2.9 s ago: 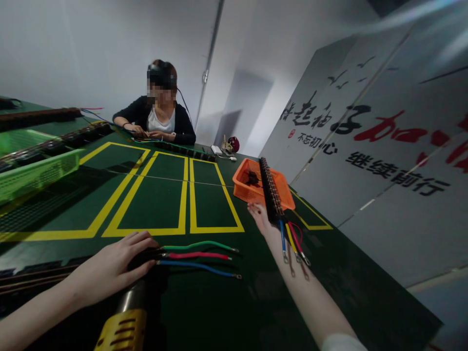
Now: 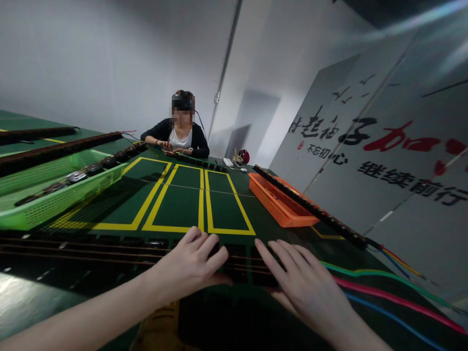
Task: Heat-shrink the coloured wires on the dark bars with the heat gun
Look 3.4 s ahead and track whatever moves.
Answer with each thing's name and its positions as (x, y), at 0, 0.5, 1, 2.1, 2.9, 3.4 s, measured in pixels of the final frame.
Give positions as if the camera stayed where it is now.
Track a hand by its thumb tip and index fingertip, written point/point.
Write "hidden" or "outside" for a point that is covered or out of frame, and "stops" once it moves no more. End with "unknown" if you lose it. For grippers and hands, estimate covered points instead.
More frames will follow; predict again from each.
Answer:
orange plastic basket: (282, 202) (282, 202) (282, 202) (272, 202) (267, 201) (264, 200)
dark bar with green, red and blue wires: (157, 259) (244, 264) hidden (281, 195) stops
dark bar with multicoloured wires and a thin white lead: (55, 152) (55, 152) (55, 152) (55, 152) (55, 152) outside
left hand: (228, 275)/(220, 252) (167, 341)/(190, 336) (113, 253)/(126, 236) (119, 255)/(133, 240) (122, 249)/(138, 234) (6, 173)/outside
right hand: (265, 285)/(259, 242) (375, 311)/(371, 269) unknown

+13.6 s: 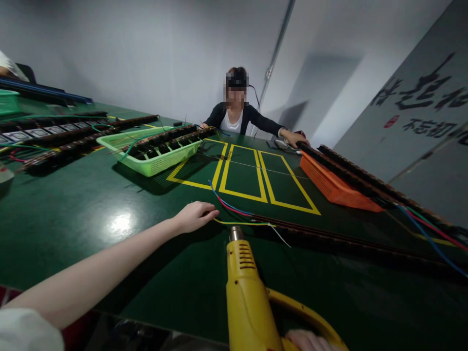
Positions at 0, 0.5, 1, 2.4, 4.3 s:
yellow heat gun: (266, 291) (229, 280) (207, 265) hidden hidden
left hand: (218, 213)/(209, 220) (213, 202)/(215, 202) (209, 200)/(216, 200) (212, 199)/(216, 199) (213, 199)/(215, 200)

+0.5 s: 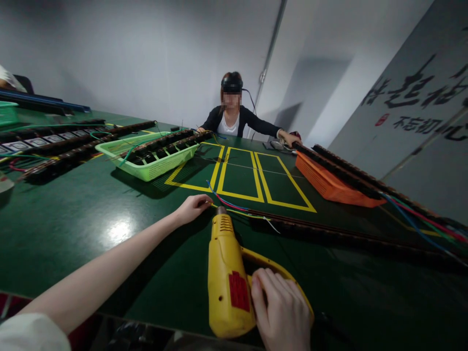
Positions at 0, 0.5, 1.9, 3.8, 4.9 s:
yellow heat gun: (228, 278) (206, 264) hidden hidden (233, 288)
right hand: (256, 278)/(251, 278) (199, 338)/(218, 243) unknown

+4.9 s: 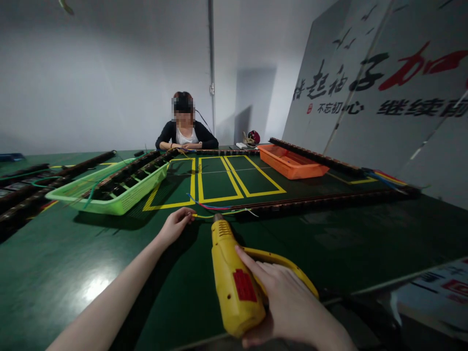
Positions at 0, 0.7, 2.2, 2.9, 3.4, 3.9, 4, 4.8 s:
yellow heat gun: (234, 278) (233, 280) (241, 279) (215, 282) (196, 286) (245, 277) (247, 278) (193, 288)
right hand: (247, 342)/(240, 244) (235, 344)/(237, 246) (245, 336)/(250, 246) (215, 337)/(228, 247) outside/(210, 252) (253, 331)/(253, 248) (256, 328)/(255, 249) (190, 350)/(206, 251)

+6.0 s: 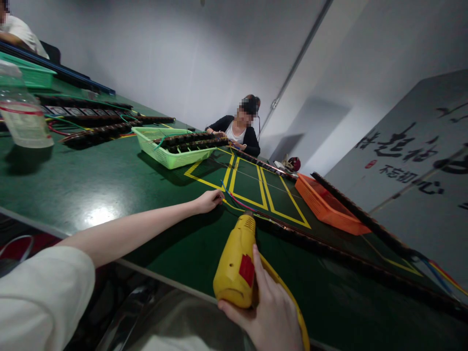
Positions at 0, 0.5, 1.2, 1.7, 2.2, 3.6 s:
yellow heat gun: (237, 263) (211, 251) (250, 271) (214, 253) (218, 254) hidden
right hand: (224, 298)/(259, 247) (192, 293)/(233, 232) (239, 305)/(272, 256) (195, 289)/(237, 235) (200, 296)/(238, 235) unknown

